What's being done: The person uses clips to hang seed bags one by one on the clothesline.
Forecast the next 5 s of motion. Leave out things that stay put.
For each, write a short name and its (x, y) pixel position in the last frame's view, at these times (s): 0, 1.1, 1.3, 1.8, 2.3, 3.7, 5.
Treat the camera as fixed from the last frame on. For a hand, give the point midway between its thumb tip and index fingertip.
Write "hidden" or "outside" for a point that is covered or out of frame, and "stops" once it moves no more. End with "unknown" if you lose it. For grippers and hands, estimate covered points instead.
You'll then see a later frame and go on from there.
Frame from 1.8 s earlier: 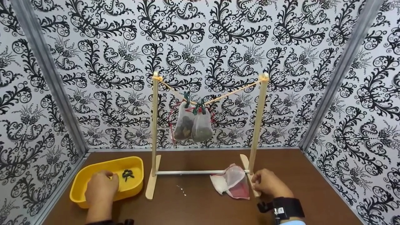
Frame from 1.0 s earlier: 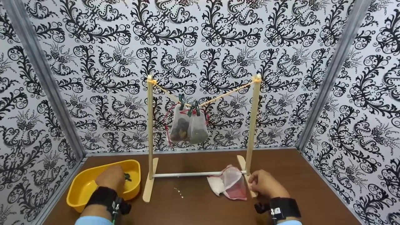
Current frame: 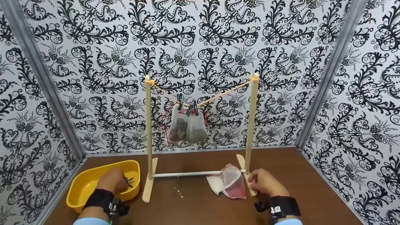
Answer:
dark green clip: (128, 182) (158, 166) (173, 167) (207, 171) (211, 174) (226, 160) (221, 137)
mesh bag of white seeds: (215, 184) (215, 184) (215, 184) (215, 184) (215, 184) (218, 180) (155, 165)
left hand: (126, 189) (159, 165) (175, 166) (206, 170) (211, 172) (215, 183) (157, 151)
right hand: (253, 188) (250, 179) (241, 172) (216, 169) (215, 173) (232, 162) (228, 137)

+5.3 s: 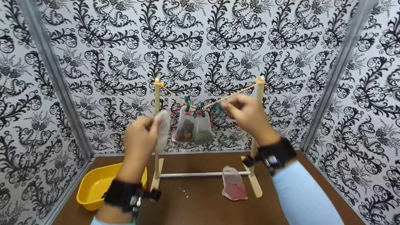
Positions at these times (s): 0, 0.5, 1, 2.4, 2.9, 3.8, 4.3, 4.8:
dark green clip: (217, 108) (191, 91) (180, 96) (184, 106) stops
mesh bag of white seeds: (162, 131) (171, 114) (173, 116) (177, 126) stops
left hand: (160, 122) (170, 105) (174, 105) (169, 141) (167, 158) (131, 172) (110, 190) (110, 196)
right hand: (225, 109) (196, 90) (183, 93) (237, 142) (245, 163) (256, 186) stops

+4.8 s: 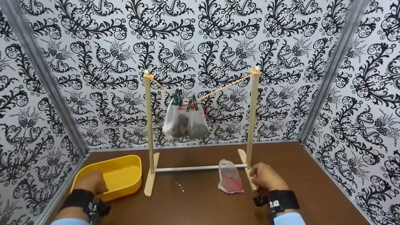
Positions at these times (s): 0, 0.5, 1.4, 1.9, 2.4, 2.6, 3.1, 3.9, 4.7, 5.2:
dark green clip: (104, 189) (107, 187) (166, 160) (199, 162) (204, 165) (205, 167) (213, 157) (221, 152) (225, 150) (220, 133)
mesh bag of pink seeds: (230, 178) (230, 178) (230, 178) (230, 178) (230, 178) (230, 178) (230, 178) (231, 177) (184, 166) (142, 131)
left hand: (104, 193) (109, 183) (164, 156) (196, 160) (202, 163) (203, 164) (211, 164) (226, 172) (185, 154) (149, 123)
right hand: (254, 181) (255, 181) (241, 159) (217, 162) (208, 168) (209, 170) (219, 159) (227, 155) (231, 151) (226, 135)

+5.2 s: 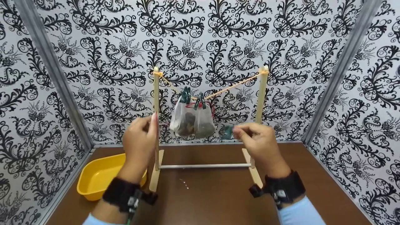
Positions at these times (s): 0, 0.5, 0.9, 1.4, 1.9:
dark green clip: (227, 132) (197, 89) (183, 83) (177, 90) (180, 93)
mesh bag of pink seeds: (156, 127) (164, 111) (171, 109) (173, 111) hidden
left hand: (157, 120) (167, 97) (173, 94) (174, 96) unknown
right hand: (233, 134) (202, 87) (186, 80) (179, 86) unknown

